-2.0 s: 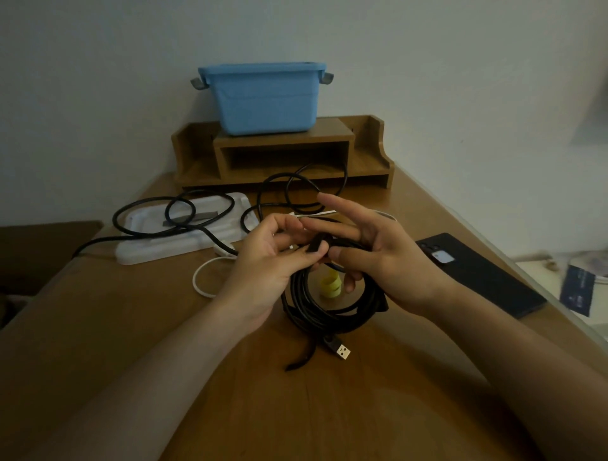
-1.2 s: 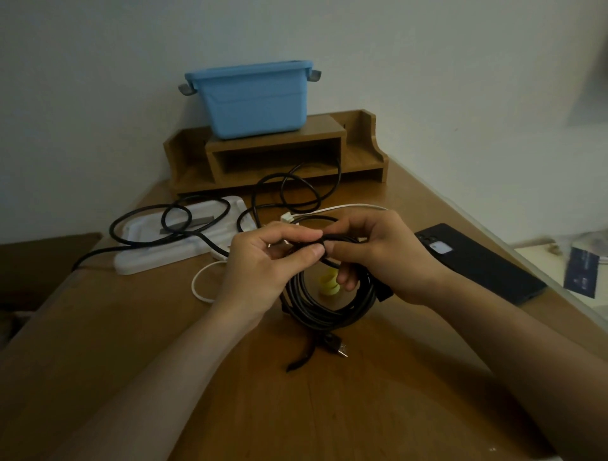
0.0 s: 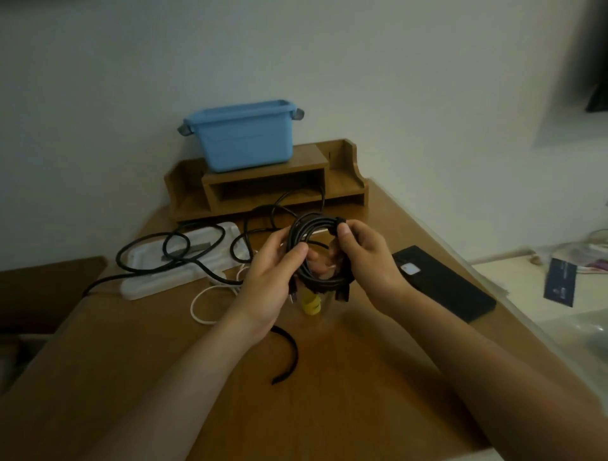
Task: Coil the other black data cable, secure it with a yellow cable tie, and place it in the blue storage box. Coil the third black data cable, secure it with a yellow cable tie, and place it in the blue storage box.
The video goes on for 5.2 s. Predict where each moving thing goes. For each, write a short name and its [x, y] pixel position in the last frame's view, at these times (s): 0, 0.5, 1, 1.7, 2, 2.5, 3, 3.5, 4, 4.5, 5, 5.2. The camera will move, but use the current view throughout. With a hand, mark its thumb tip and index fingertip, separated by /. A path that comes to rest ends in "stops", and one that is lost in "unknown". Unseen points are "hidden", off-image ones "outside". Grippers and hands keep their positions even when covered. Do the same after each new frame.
coiled black USB cable: [319, 253] [287, 152] [281, 67] [223, 65] [221, 112] [220, 112] hidden hidden hidden hidden hidden hidden
long black HDMI cable: [235, 247] [235, 247] [235, 247] [235, 247] [235, 247] [235, 247] [235, 247] [255, 240] [248, 217] [255, 210] [270, 186] [276, 178]
blue storage box: [243, 135] [243, 135] [245, 133] [248, 125] [244, 124] [241, 127] [238, 123] [241, 127] stops
left hand: [303, 246]/[309, 230] [252, 128]/[258, 128] [216, 117]/[211, 98] [217, 142]/[221, 129] [215, 141]/[219, 127] [201, 123]/[214, 109] [216, 137]/[214, 109] [265, 250]/[274, 239] [229, 204]/[238, 207] [218, 177]/[229, 174] [241, 173]/[263, 178] [247, 173]/[270, 176]
right hand: [340, 226]/[327, 233] [306, 146]/[305, 144] [295, 53]/[298, 53] [237, 51]/[241, 55] [230, 102]/[239, 107] [218, 84]/[233, 119] [245, 104]/[244, 108] [308, 271]/[297, 256] [306, 232]/[306, 231] [307, 184]/[304, 187] [268, 197]/[260, 197] [268, 193]/[258, 191]

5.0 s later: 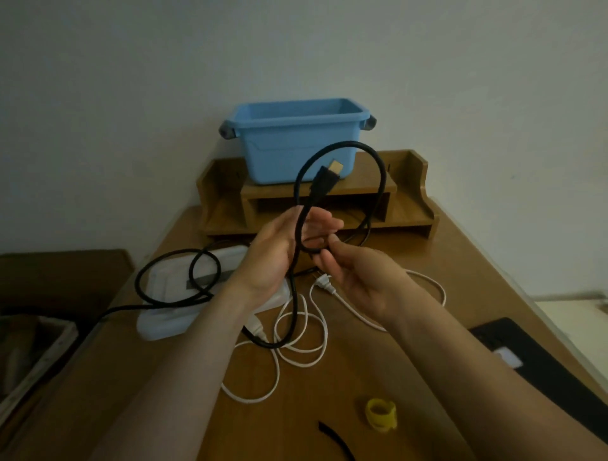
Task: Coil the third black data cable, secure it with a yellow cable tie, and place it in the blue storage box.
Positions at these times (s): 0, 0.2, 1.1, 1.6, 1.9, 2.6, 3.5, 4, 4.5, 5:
long black HDMI cable: [323, 214] [333, 207] [330, 257] [363, 202] [356, 199] [320, 199] [258, 191] [268, 207] [271, 180] [268, 191]
left hand: [300, 212]/[327, 219] [310, 217]/[338, 220] [308, 219]/[321, 236] [300, 233]/[314, 236] [334, 227]/[355, 225] [324, 218]/[322, 190] [204, 172]/[247, 182] [228, 167]/[262, 199] [195, 156]/[253, 192] [194, 145]/[252, 182]
right hand: [329, 243]/[318, 240] [330, 239]/[318, 235] [360, 225]/[366, 254] [446, 159]/[430, 183] [425, 179]/[397, 197] [355, 206]/[336, 213] [343, 265]/[345, 272] [389, 231]/[394, 225] [303, 292]/[288, 259] [356, 251]/[361, 245]

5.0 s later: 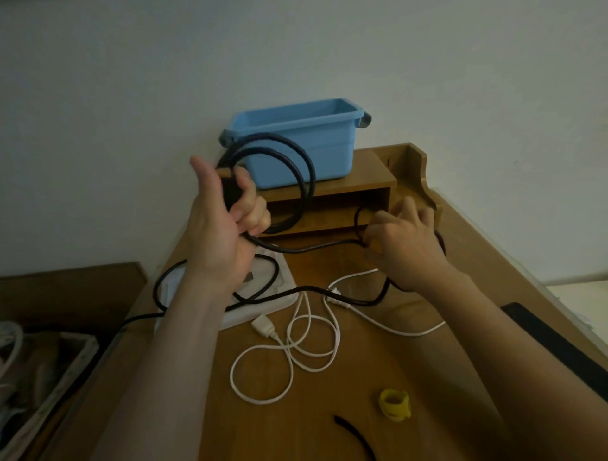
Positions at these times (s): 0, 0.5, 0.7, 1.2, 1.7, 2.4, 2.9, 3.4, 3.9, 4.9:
long black HDMI cable: [271, 195] [308, 213] [301, 215] [232, 212] [266, 209] [286, 232] [341, 221] [346, 214] [268, 186] [284, 185]
left hand: [196, 157]/[252, 188] [327, 224]/[313, 236] [315, 207]/[321, 221] [233, 197]/[239, 185] [279, 210]/[290, 203] [253, 180]/[278, 177] [299, 206]/[297, 209] [360, 244]/[355, 238] [258, 189]/[276, 195] [270, 201]/[281, 222]
right hand: [360, 247]/[364, 241] [366, 201]/[372, 207] [325, 223]/[325, 215] [340, 226]/[338, 184] [373, 200]/[378, 174] [288, 282]/[289, 239] [363, 192]/[356, 214] [349, 187]/[330, 214] [322, 278]/[324, 272] [350, 193]/[336, 197]

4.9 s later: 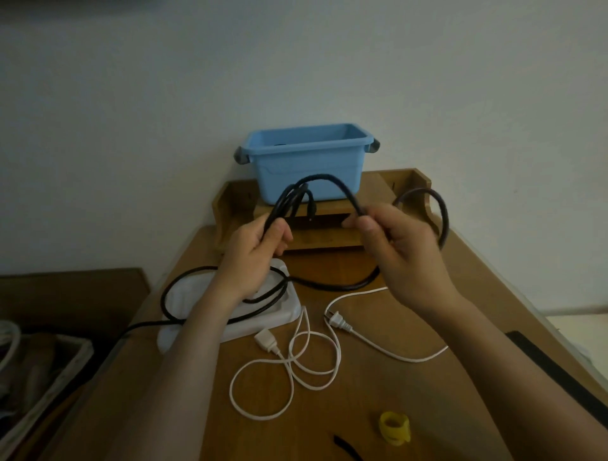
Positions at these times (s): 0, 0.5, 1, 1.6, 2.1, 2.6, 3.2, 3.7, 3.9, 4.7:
long black HDMI cable: [296, 204] [314, 217] [327, 258] [366, 229] [480, 203] [389, 244] [379, 236] [443, 224] [415, 237] [375, 280]
left hand: [281, 218]/[291, 239] [286, 207]/[313, 206] [300, 212]/[321, 238] [338, 252]/[338, 244] [324, 277]/[333, 282] [315, 241]/[324, 247] [310, 250]/[314, 262] [313, 270]/[321, 261] [325, 262]/[338, 255] [304, 263]/[308, 252]
right hand: [360, 216]/[346, 219] [314, 280]/[313, 272] [368, 261]/[334, 230] [400, 193]/[396, 214] [532, 184]/[514, 197] [400, 211]/[382, 229] [415, 187]/[393, 212] [471, 185]/[443, 197] [404, 206]/[391, 226] [385, 241]/[378, 269]

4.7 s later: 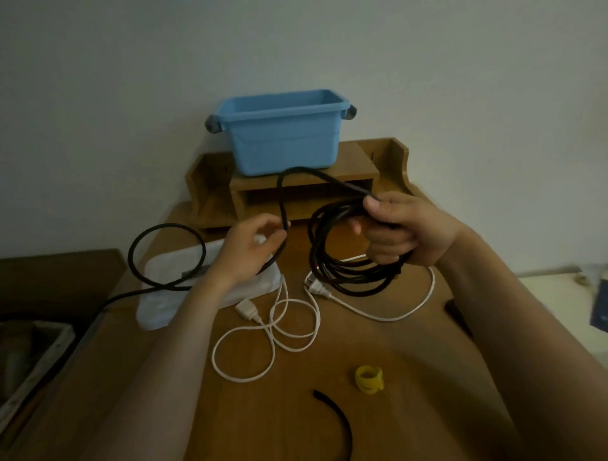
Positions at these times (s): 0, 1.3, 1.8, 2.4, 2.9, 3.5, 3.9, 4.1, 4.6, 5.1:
long black HDMI cable: [353, 245] [328, 245] [364, 193] [427, 201] [325, 246] [377, 197] [390, 186] [392, 184] [418, 199] [332, 250]
left hand: [285, 232]/[289, 222] [300, 202]/[293, 195] [261, 212]/[261, 197] [305, 244]/[310, 235] [312, 221]/[309, 205] [296, 243]/[299, 231] [317, 273]/[321, 250] [309, 277]/[314, 263] [314, 263]/[321, 255] [318, 210]/[318, 213]
right hand: [361, 204]/[355, 233] [334, 206]/[306, 241] [409, 156]/[374, 170] [455, 159]/[429, 177] [313, 225]/[312, 252] [416, 158]/[398, 184] [436, 148]/[411, 173] [436, 148]/[406, 171] [438, 163]/[417, 175] [344, 198]/[319, 244]

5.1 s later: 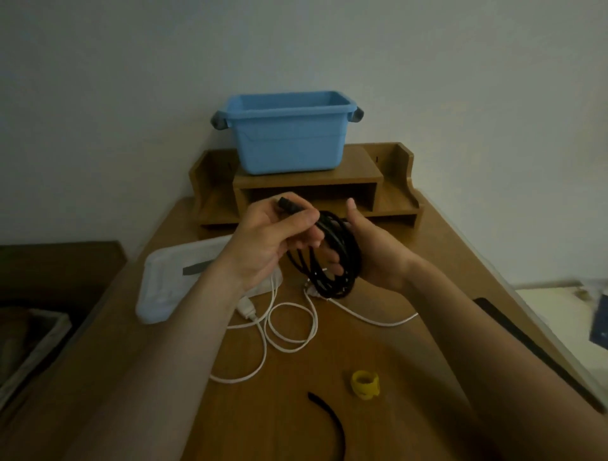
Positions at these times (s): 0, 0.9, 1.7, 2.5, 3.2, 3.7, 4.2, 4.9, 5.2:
long black HDMI cable: [328, 252] [350, 284] [380, 307] [376, 335] [367, 365] [365, 365] [362, 371] [358, 377] [358, 377]
yellow cable tie: [365, 384] [365, 384] [365, 384] [297, 309] [335, 286] [314, 284] [337, 308] [318, 297] [320, 299]
left hand: [314, 212]/[315, 215] [345, 259]/[340, 255] [356, 354]/[350, 349] [287, 295]/[325, 310] [341, 280]/[332, 327] [326, 295]/[332, 311] [333, 304]/[327, 328] [320, 289]/[324, 278] [323, 284]/[326, 280]
right hand: [341, 200]/[315, 245] [343, 264]/[340, 264] [383, 270]/[379, 254] [381, 290]/[371, 279] [352, 319]/[345, 263] [351, 322]/[346, 298] [345, 335]/[335, 295] [343, 345]/[324, 293] [344, 347]/[327, 313]

